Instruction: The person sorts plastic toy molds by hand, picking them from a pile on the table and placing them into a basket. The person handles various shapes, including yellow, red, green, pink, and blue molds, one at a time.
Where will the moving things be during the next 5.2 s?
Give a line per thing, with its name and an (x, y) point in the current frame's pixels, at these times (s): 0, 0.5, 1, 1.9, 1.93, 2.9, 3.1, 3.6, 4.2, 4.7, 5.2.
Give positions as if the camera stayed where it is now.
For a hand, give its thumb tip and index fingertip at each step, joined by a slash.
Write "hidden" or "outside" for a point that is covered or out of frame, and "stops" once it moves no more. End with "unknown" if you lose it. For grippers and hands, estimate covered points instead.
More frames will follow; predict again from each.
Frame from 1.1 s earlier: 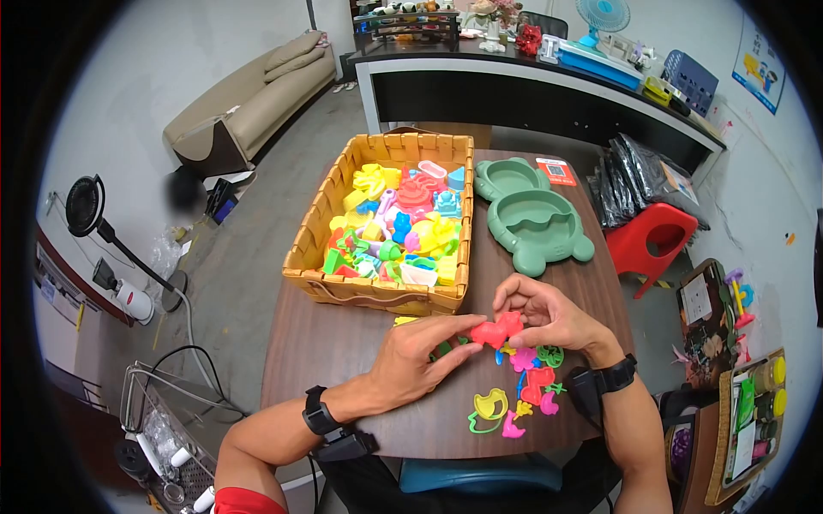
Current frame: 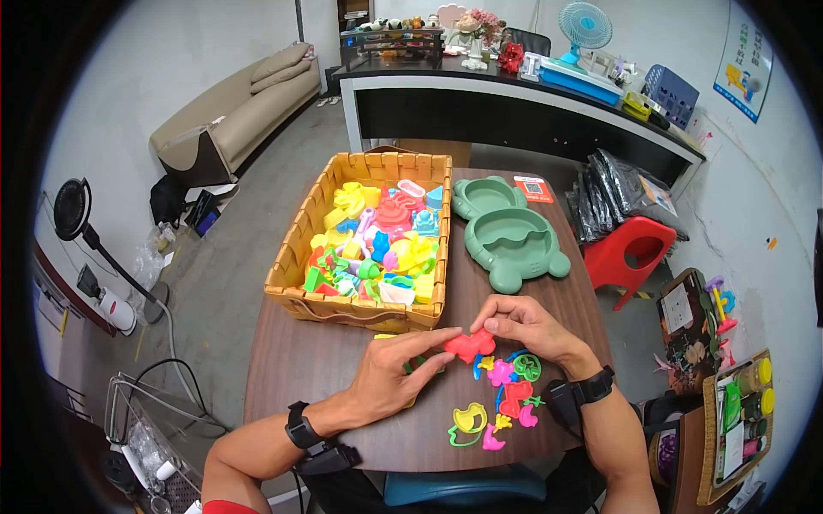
red plastic animal mold: (471, 344) (471, 350) (472, 354) (461, 347) (460, 347) (463, 346) (467, 346) (472, 340) (471, 336) (440, 277) (409, 281)
left hand: (443, 360)/(451, 326) (448, 368)/(455, 336) (448, 371)/(459, 343) (437, 364)/(442, 331) (437, 364)/(442, 331) (428, 373)/(446, 361) (427, 371)/(444, 359) (428, 375)/(443, 360) (428, 373)/(441, 356) (431, 354)/(442, 335) (430, 356)/(441, 337)
right hand: (475, 325)/(464, 329) (464, 367)/(454, 334) (464, 366)/(466, 351) (468, 337)/(452, 330) (467, 337)/(452, 330) (467, 333)/(456, 326) (470, 330)/(460, 324) (480, 322)/(472, 316) (479, 322)/(475, 315) (490, 308)/(478, 302) (488, 313)/(476, 308)

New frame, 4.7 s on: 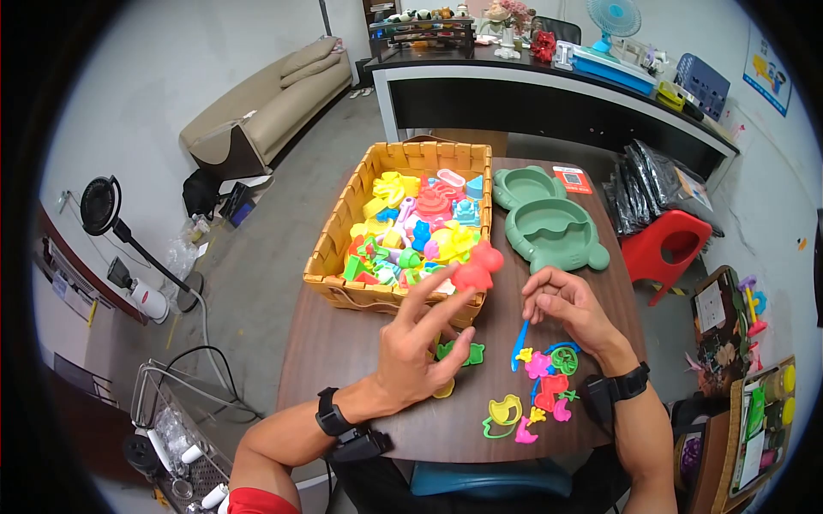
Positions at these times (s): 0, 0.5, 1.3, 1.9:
red plastic animal mold: (477, 267) (446, 271) stops
left hand: (465, 345)/(478, 327) (465, 347)/(476, 328) (461, 363)/(470, 341) (464, 359)/(471, 337)
right hand: (526, 300)/(515, 293) (524, 305)/(512, 300) (524, 334)/(512, 317) (522, 338)/(512, 323)

